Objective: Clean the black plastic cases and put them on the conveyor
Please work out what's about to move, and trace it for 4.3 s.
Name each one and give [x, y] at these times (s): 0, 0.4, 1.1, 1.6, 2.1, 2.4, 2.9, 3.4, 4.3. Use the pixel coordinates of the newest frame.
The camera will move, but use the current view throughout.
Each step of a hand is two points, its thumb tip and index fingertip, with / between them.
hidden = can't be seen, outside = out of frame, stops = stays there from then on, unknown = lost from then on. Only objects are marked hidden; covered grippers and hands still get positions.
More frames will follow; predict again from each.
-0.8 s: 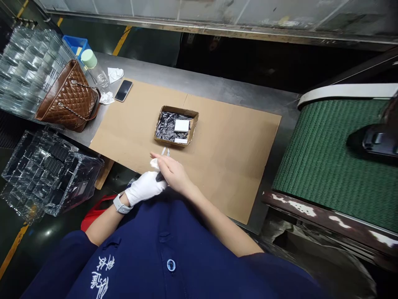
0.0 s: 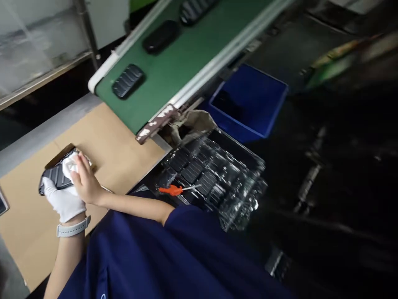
black ribbed plastic case: [57, 176] [67, 165] [62, 225] [68, 207] [67, 218] [68, 242] [73, 243] [81, 242] [88, 256]
white wiping cloth: [70, 164] [77, 146] [56, 176] [81, 172] stops
white sponge block: [82, 162] [82, 162] [82, 162] [82, 162] [82, 162] [83, 161] [91, 162] [88, 213] [83, 244]
left hand: [46, 175]/[65, 161] [59, 159]/[81, 148] [46, 224]/[54, 214] [63, 206]/[69, 200] [59, 218]/[68, 204] [64, 239]/[73, 224] [73, 245]/[81, 228] [81, 242]/[91, 236] [88, 250]/[98, 239]
right hand: [69, 173]/[72, 153] [82, 150]/[88, 133] [44, 179]/[38, 177] [65, 186]/[66, 195] [69, 198]/[72, 205] [79, 170]/[77, 165] [77, 170]/[88, 165] [74, 245]/[47, 227] [66, 261]/[17, 287]

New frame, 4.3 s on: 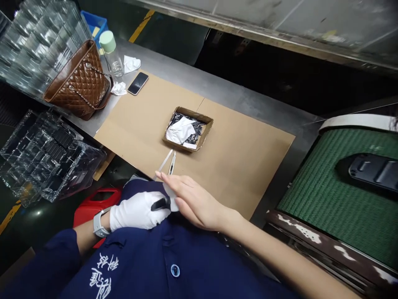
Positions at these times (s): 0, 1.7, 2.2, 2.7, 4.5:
black ribbed plastic case: [162, 203] [158, 198] [155, 201] [144, 154] [155, 145]
white sponge block: [171, 196] [196, 177] [182, 194] [182, 165] [198, 125]
left hand: [172, 206]/[176, 208] [165, 207]/[171, 196] [167, 211]/[170, 202] [140, 150]/[139, 144] unknown
right hand: [169, 198]/[154, 171] [187, 185]/[187, 178] [175, 204]/[181, 203] [178, 167]/[181, 156] [158, 171]/[155, 167]

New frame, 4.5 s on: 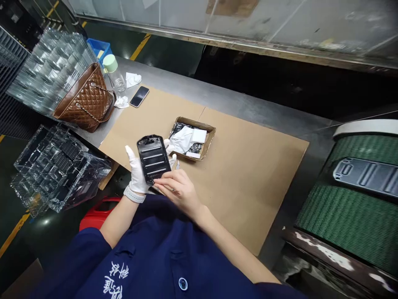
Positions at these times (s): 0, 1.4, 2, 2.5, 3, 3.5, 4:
black ribbed plastic case: [154, 159] [141, 159] [156, 167] [156, 172] [157, 173] stops
slim metal utility knife: hidden [177, 178] [167, 160] [166, 167] [167, 167] stops
right hand: [157, 185]/[154, 181] [180, 157]/[182, 158] [161, 163]/[155, 146] [161, 165]/[154, 148] [164, 167]/[156, 149] [164, 168]/[157, 151] [164, 170]/[160, 153]

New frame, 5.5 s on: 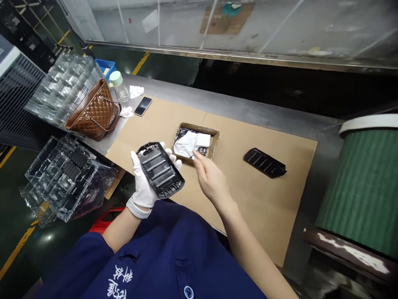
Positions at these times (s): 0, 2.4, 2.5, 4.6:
black ribbed plastic case: [160, 170] hidden [77, 241] [65, 185]
slim metal utility knife: [195, 158] [179, 190] stops
right hand: [193, 162]/[189, 153] [88, 267]/[109, 273] [91, 260]/[110, 264] unknown

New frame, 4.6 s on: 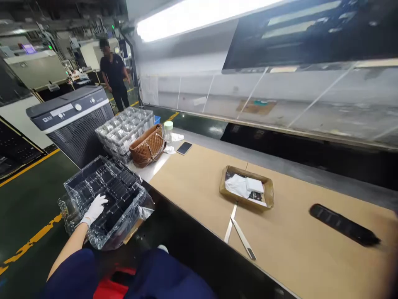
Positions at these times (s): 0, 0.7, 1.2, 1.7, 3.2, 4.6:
black ribbed plastic case: [343, 224] [343, 224] [343, 224] [338, 231] [252, 212] outside
left hand: [104, 207]/[110, 202] [159, 185]/[161, 184] [275, 242]/[279, 243] [253, 226]/[248, 226] [267, 183]/[287, 194] unknown

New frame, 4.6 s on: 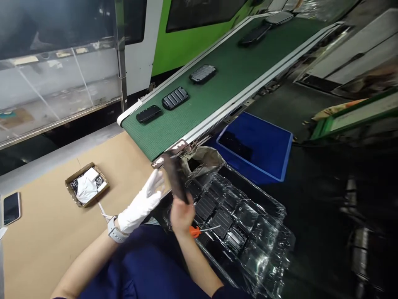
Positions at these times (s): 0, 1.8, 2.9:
black ribbed plastic case: [149, 115] [98, 189] [67, 201]
right hand: [176, 199]/[177, 182] [90, 207]/[100, 171] [213, 160]/[220, 159]

